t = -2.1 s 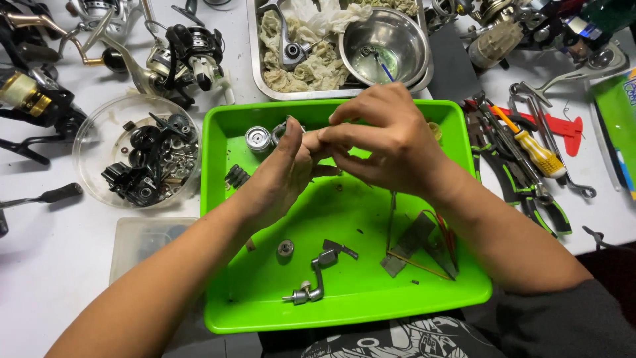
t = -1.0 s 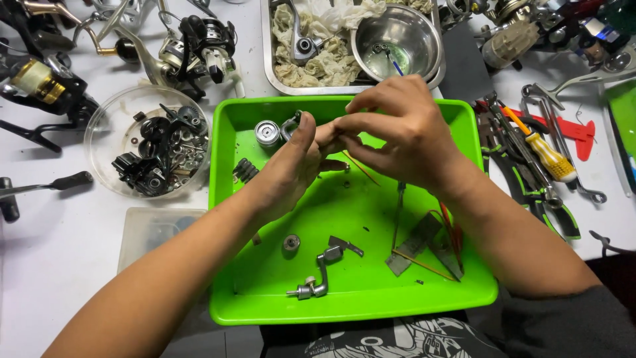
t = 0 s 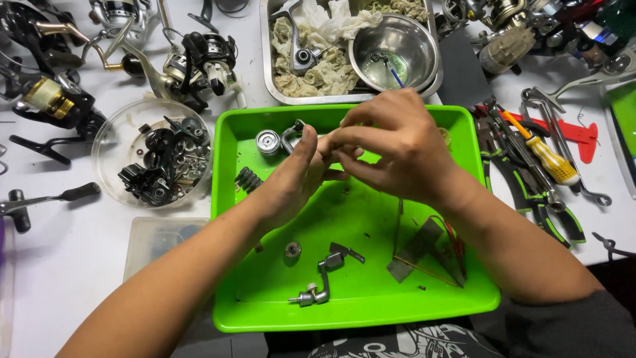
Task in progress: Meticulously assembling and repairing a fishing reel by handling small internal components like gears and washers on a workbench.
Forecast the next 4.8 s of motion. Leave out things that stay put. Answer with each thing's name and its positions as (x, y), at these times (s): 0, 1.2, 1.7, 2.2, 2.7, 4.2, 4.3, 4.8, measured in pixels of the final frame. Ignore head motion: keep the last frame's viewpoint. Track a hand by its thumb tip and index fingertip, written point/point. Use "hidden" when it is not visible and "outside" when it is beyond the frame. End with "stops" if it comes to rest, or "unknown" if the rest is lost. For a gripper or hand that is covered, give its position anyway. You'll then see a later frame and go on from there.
left hand: (306, 131)/(367, 143) (309, 134)/(364, 150) (313, 146)/(364, 144) (348, 187)/(343, 165) (347, 190)/(357, 160) (345, 186)/(355, 166) (349, 187)/(363, 165) (349, 187)/(369, 165)
right hand: (333, 148)/(332, 141) (330, 148)/(330, 142) (334, 149)/(334, 140) (343, 180)/(342, 170) (334, 182)/(345, 182) (360, 180)/(358, 173) (367, 170)/(365, 167) (373, 179)/(369, 176)

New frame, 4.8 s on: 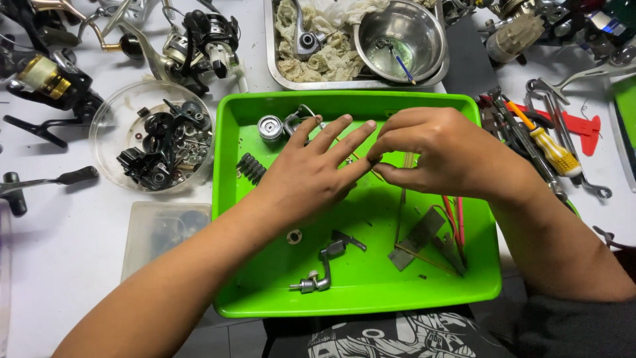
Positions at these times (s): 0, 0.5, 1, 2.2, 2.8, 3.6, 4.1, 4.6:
small metal ball bearing: (374, 163) (386, 140) (381, 142) (338, 156) (349, 143) (349, 138) (365, 135) (349, 135)
left hand: (351, 175)/(372, 152) (318, 144)/(343, 99) (314, 138)/(343, 99) (333, 152)/(341, 146) (326, 149)/(352, 133) (329, 138)/(346, 135) (321, 144)/(356, 138) (316, 146)/(344, 135)
right hand: (376, 166)/(372, 163) (383, 143)/(386, 130) (377, 144)/(381, 134) (336, 154)/(336, 150) (349, 142)/(348, 139) (347, 138)/(349, 133) (366, 137)/(366, 132) (345, 136)/(347, 132)

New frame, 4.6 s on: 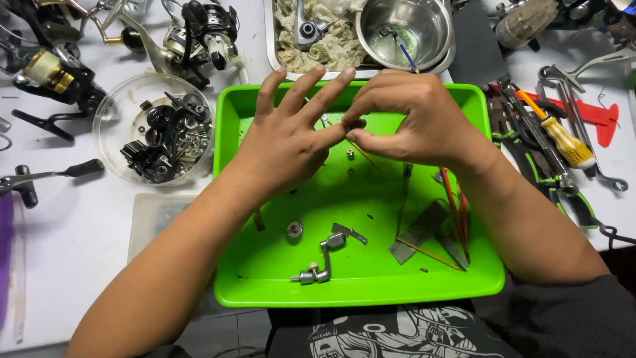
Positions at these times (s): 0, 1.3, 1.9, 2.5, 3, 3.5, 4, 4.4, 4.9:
small metal ball bearing: (350, 127) (343, 134) (345, 138) (347, 130) (352, 124) (363, 121) (353, 129) (358, 114) (347, 129)
left hand: (318, 138)/(346, 127) (315, 137)/(358, 112) (318, 135)/(355, 112) (323, 133)/(350, 117) (309, 127)/(362, 107) (312, 131)/(356, 121) (317, 134)/(358, 114) (339, 130)/(349, 105) (343, 131)/(344, 130)
right hand: (346, 128)/(347, 124) (339, 135)/(343, 128) (341, 140)/(344, 128) (345, 130)/(347, 123) (354, 128)/(350, 120) (363, 124)/(362, 116) (355, 129)/(350, 122) (358, 112)/(359, 104) (342, 122)/(344, 120)

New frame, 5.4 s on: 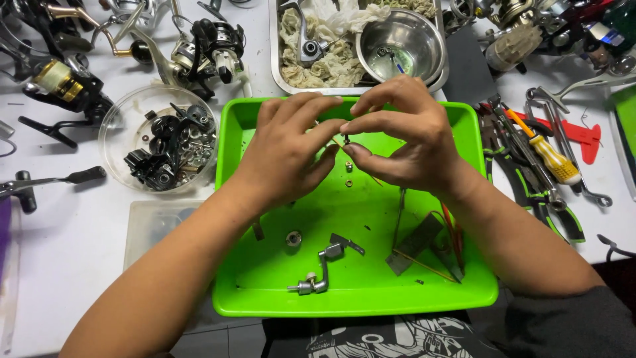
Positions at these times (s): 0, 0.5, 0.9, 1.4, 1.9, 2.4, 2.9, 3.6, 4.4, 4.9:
small metal ball bearing: (346, 140) (338, 164) (352, 148) (335, 164) (341, 159) (353, 145) (345, 157) (350, 149) (340, 163) (348, 150)
left hand: (334, 149)/(340, 126) (337, 162)/(350, 148) (329, 153)/(346, 144) (327, 153)/(350, 134) (333, 153)/(348, 140) (330, 152)/(345, 143) (339, 156)/(347, 139) (332, 147)/(330, 158) (325, 148)/(326, 159) (324, 145)/(329, 152)
right hand: (343, 141)/(347, 130) (341, 170)/(339, 160) (352, 150)/(353, 145) (333, 166)/(337, 159) (338, 158)/(347, 156) (352, 148)/(356, 143) (340, 160)/(346, 153) (351, 151)/(353, 147) (335, 164)/(339, 157) (346, 152)/(348, 145)

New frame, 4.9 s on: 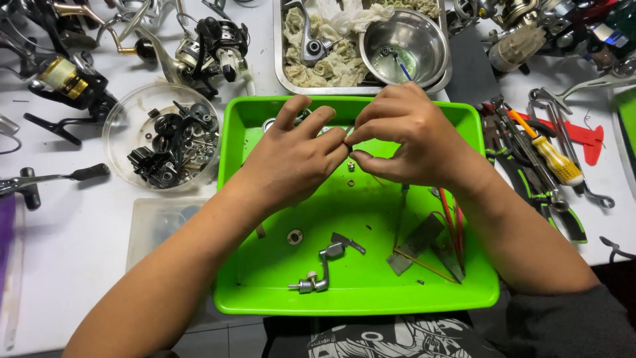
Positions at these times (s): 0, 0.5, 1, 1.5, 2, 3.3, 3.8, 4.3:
small metal ball bearing: (350, 148) (357, 130) (359, 121) (352, 137) (350, 134) (346, 131) (358, 114) (351, 122)
left hand: (326, 144)/(331, 151) (346, 149)/(354, 131) (342, 138)/(358, 119) (349, 140)/(351, 138) (353, 149)/(365, 123) (348, 161)/(365, 112) (342, 158)/(361, 109) (342, 154)/(360, 111)
right hand: (348, 150)/(350, 144) (356, 130)/(361, 123) (358, 120)/(363, 114) (342, 135)/(350, 131) (342, 141)/(349, 125) (339, 128)/(348, 120) (356, 111)/(361, 108) (343, 120)/(352, 116)

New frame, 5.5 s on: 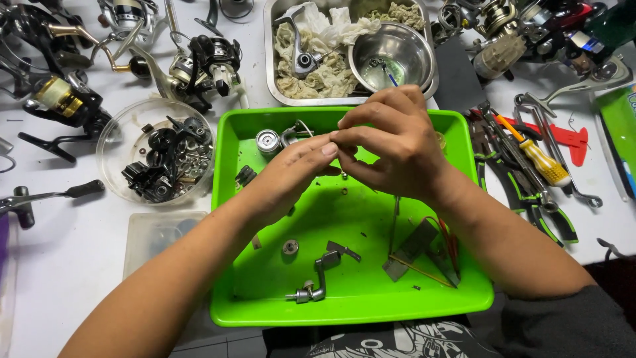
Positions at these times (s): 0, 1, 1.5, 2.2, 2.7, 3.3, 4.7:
small metal ball bearing: (337, 144) (357, 121) (342, 138) (344, 136) (347, 129) (346, 134) (344, 148)
left hand: (334, 148)/(354, 152) (322, 140)/(354, 120) (330, 149)/(355, 124) (320, 142)/(356, 126) (319, 141)/(352, 121) (331, 150)/(349, 125) (338, 151)/(343, 150)
right hand: (332, 141)/(336, 137) (356, 116)/(359, 115) (339, 135)/(342, 129) (337, 128)/(345, 127) (343, 124)/(349, 122) (339, 127)/(348, 127) (341, 143)/(347, 145)

